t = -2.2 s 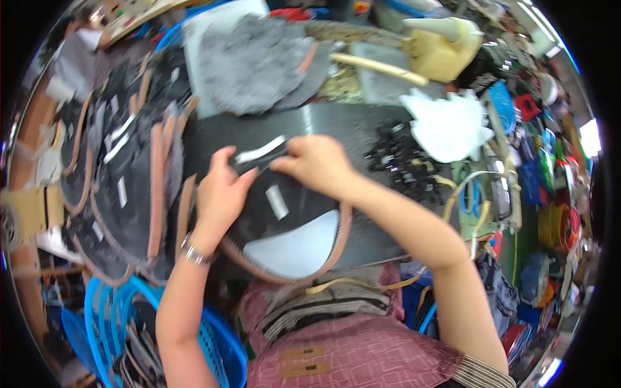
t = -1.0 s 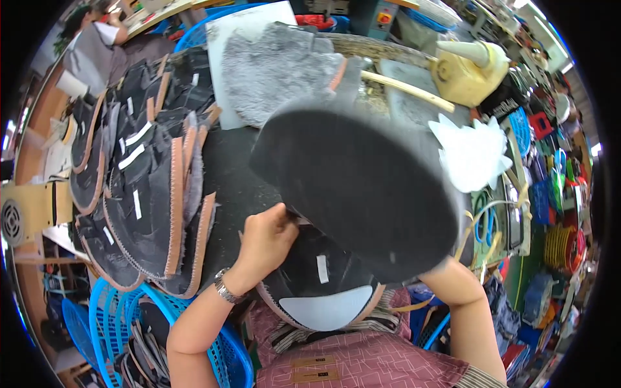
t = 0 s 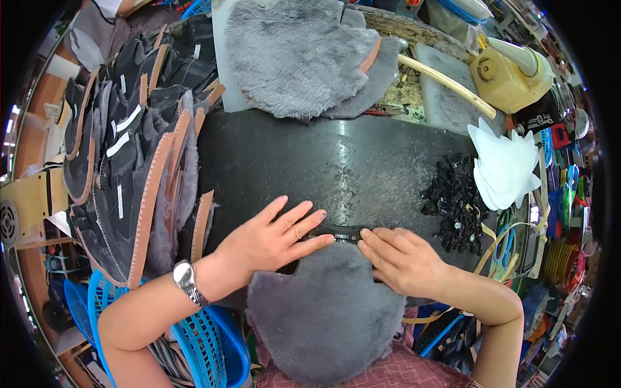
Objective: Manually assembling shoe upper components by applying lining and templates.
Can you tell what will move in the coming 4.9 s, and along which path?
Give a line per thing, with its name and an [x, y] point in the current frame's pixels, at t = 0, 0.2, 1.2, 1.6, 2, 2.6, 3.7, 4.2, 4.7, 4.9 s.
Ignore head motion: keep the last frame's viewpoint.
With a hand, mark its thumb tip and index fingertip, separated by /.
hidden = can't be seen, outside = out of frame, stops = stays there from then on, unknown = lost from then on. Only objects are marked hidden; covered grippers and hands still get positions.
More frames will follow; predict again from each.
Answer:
black shoe upper with gray fur lining: [328, 303] [331, 301] [338, 272] [333, 271] [324, 267] [320, 277] [287, 60] stops
black shoe upper with gray fur lining: [126, 204] [126, 204] [126, 204] [126, 204] [126, 204] [126, 204] [214, 258] [311, 242] stops
white crescent toe template: hidden hidden hidden hidden hidden hidden [491, 175] [489, 164] [503, 166] [444, 161]
left hand: [298, 244]/[325, 227] [302, 241]/[326, 233] [326, 287]/[346, 249] [279, 240]/[280, 224] [289, 227]/[302, 203] [282, 240]/[291, 225] [135, 214]/[104, 158] [480, 135]/[473, 129] [463, 114]/[452, 123] [390, 136]/[382, 150]
right hand: [381, 268]/[364, 242] [387, 275]/[368, 239] [377, 304]/[363, 291] [351, 328]/[329, 317] [318, 243]/[317, 231] [316, 267]/[305, 242] [493, 145]/[494, 122] [479, 117]/[481, 121] [536, 103]/[520, 94] [496, 158]/[488, 163]

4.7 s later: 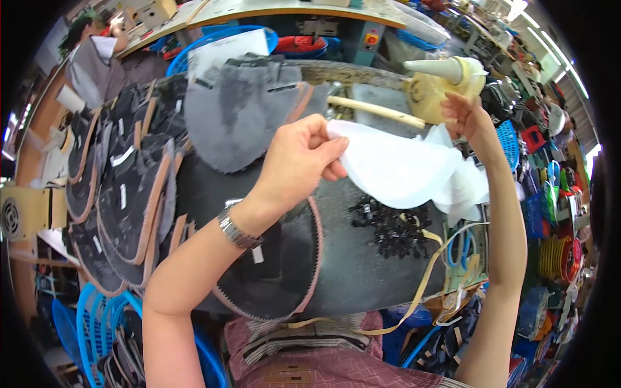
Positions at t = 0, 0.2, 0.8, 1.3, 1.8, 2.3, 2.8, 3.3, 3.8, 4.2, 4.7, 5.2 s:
black shoe upper with gray fur lining: [264, 254] [264, 254] [264, 254] [264, 254] [264, 254] [264, 254] [276, 275] [278, 289] [255, 305] [270, 293] stops
white crescent toe template: [396, 167] [347, 177] [378, 232] [298, 283] [267, 297] [262, 294] [281, 316] [276, 324] hidden hidden hidden hidden
left hand: [350, 136]/[343, 145] [291, 164]/[288, 175] [376, 205]/[369, 190] [318, 243]/[323, 226] [235, 292]/[230, 256] [219, 238]/[202, 207] [244, 242]/[241, 216] [259, 284]/[260, 266] [252, 252]/[257, 230] [247, 252]/[258, 238] [258, 254]/[265, 242] [258, 257]/[271, 251]
right hand: [462, 106]/[448, 103] [409, 166]/[405, 172] [410, 192]/[409, 209] [392, 204]/[391, 174] [308, 275]/[313, 276] [302, 221]/[321, 213] [288, 226]/[284, 209] [306, 259]/[305, 247] [302, 262]/[286, 246] [302, 256]/[292, 239] [305, 262]/[296, 245] [317, 290]/[295, 274]

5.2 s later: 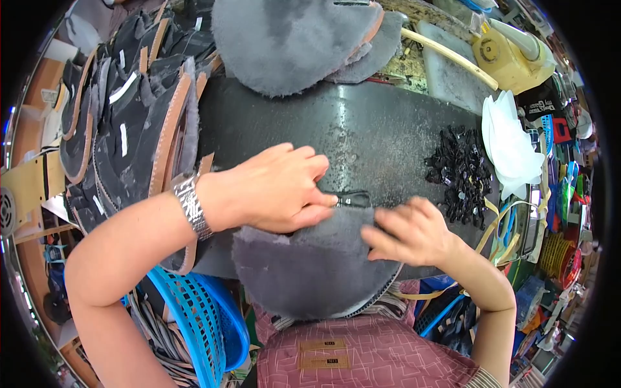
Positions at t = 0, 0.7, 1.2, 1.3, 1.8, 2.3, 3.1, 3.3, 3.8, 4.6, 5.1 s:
black shoe upper with gray fur lining: [318, 257] [321, 241] [323, 245] [323, 244] [337, 249] [336, 241] [289, 37] stops
black shoe upper with gray fur lining: [130, 145] [130, 145] [130, 145] [130, 145] [130, 145] [130, 145] [127, 152] [145, 205] [316, 211] [322, 213] [322, 214]
white crescent toe template: hidden hidden hidden hidden hidden hidden hidden [498, 138] [500, 141] [325, 260] [319, 259]
left hand: [312, 212]/[326, 204] [332, 183]/[337, 179] [340, 197]/[345, 188] [340, 199]/[343, 190] [344, 232]/[349, 193] [349, 290]/[378, 247] [93, 122]/[87, 117] [66, 149]/[56, 120] [311, 145]/[299, 120] [283, 248]/[284, 197] [302, 165]/[281, 120]
right hand: [377, 254]/[360, 236] [380, 239]/[391, 212] [388, 254]/[386, 228] [378, 268]/[374, 247] [384, 258]/[394, 247] [402, 212]/[426, 205] [385, 115]/[386, 73] [503, 134]/[512, 117] [532, 133]/[532, 134] [362, 251]/[371, 249] [349, 164]/[366, 161]

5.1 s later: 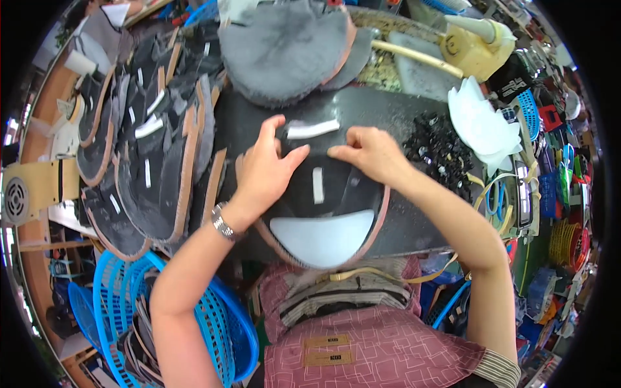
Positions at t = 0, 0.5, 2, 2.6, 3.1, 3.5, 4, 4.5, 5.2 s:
black shoe upper with gray fur lining: [320, 196] [331, 202] [329, 241] [328, 241] [325, 239] [323, 230] [327, 231] [306, 217] [279, 60]
left hand: [301, 152]/[282, 119] [290, 197]/[292, 165] [306, 185]/[319, 176] [337, 217]/[327, 199] [348, 252]/[354, 204] [280, 229]/[283, 208] [261, 206]/[267, 186] [155, 128]/[141, 113] [117, 183]/[108, 173]
right hand: [339, 154]/[354, 151] [378, 167]/[371, 164] [388, 271]/[364, 255] [353, 285]/[330, 272] [379, 270]/[366, 244] [307, 252]/[307, 210] [305, 266]/[288, 234] [358, 244]/[336, 238] [478, 106]/[485, 100]

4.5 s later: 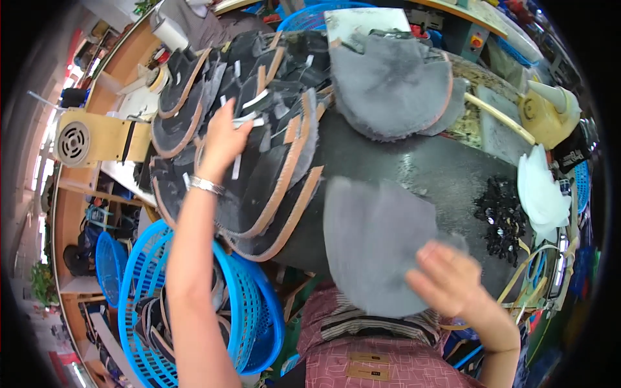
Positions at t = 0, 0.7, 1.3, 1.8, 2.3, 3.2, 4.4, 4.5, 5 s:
black shoe upper with gray fur lining: [383, 247] [388, 95] stops
black shoe upper with gray fur lining: [243, 173] [237, 177] [396, 228] [395, 224] [395, 224] [395, 224] [405, 247] [410, 241] [388, 264]
white crescent toe template: hidden [529, 192] [522, 199] [534, 197] hidden [381, 262] [382, 291] [377, 300] hidden
left hand: [253, 123]/[240, 104] [203, 163]/[195, 151] [410, 199]/[424, 163] [536, 170]/[539, 143] [539, 133]/[531, 120] [355, 242]/[363, 210] [392, 221]/[392, 186] [380, 211]/[385, 181] [381, 213]/[393, 202]
right hand: [420, 283]/[407, 273] [543, 174]/[549, 169] [532, 191]/[536, 185] [548, 184]/[552, 182] unknown

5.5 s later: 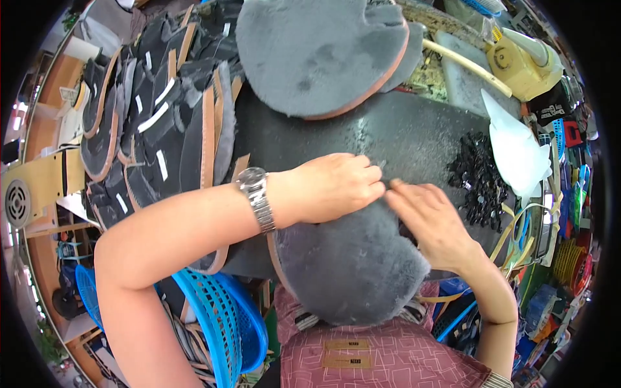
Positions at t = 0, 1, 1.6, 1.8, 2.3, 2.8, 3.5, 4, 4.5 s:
black shoe upper with gray fur lining: [347, 254] [343, 260] [348, 247] [333, 85] [334, 46] stops
black shoe upper with gray fur lining: [168, 169] [168, 169] [168, 169] [174, 164] [243, 230] [337, 223] [337, 223] [356, 256] [369, 269]
white crescent toe template: [510, 145] [510, 145] [510, 145] [510, 145] [502, 148] [392, 222] [337, 254] [343, 293] [354, 310]
left hand: [360, 198]/[360, 193] [363, 236]/[371, 199] [323, 200]/[331, 193] [153, 127]/[139, 118] [175, 161]/[151, 130] [350, 250]/[338, 170] [281, 238]/[273, 191] [345, 210]/[355, 169] [370, 263]/[380, 228]
right hand: [405, 236]/[397, 194] [380, 296]/[355, 279] [367, 301]/[352, 292] [400, 168]/[380, 146] [514, 137]/[526, 120] [446, 219]/[445, 218] [387, 227]/[402, 213] [433, 191]/[413, 188] [425, 233]/[408, 206]

